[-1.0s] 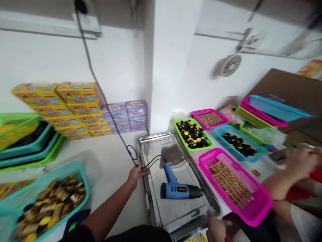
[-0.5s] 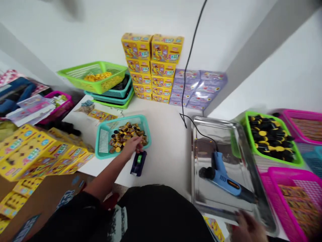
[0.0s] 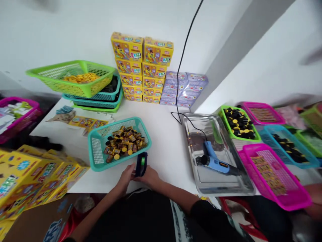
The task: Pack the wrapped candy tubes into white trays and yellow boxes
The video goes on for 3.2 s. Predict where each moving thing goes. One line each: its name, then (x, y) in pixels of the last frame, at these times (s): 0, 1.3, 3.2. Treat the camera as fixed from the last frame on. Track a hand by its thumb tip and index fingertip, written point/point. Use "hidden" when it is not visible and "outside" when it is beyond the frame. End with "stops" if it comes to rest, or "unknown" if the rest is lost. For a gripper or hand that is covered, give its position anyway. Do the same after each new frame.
dark blue tape dispenser: (141, 165) (204, 184) (225, 164)
left hand: (136, 162)/(138, 167) (149, 180)/(145, 181) (110, 165)/(105, 165)
right hand: (134, 180)/(142, 172) (203, 193)/(209, 192) (198, 165)/(199, 165)

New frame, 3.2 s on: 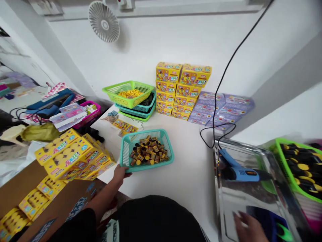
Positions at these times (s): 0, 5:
left hand: (130, 166)/(127, 165) (40, 203)/(38, 209)
right hand: (224, 207)/(226, 207) (104, 168)/(110, 169)

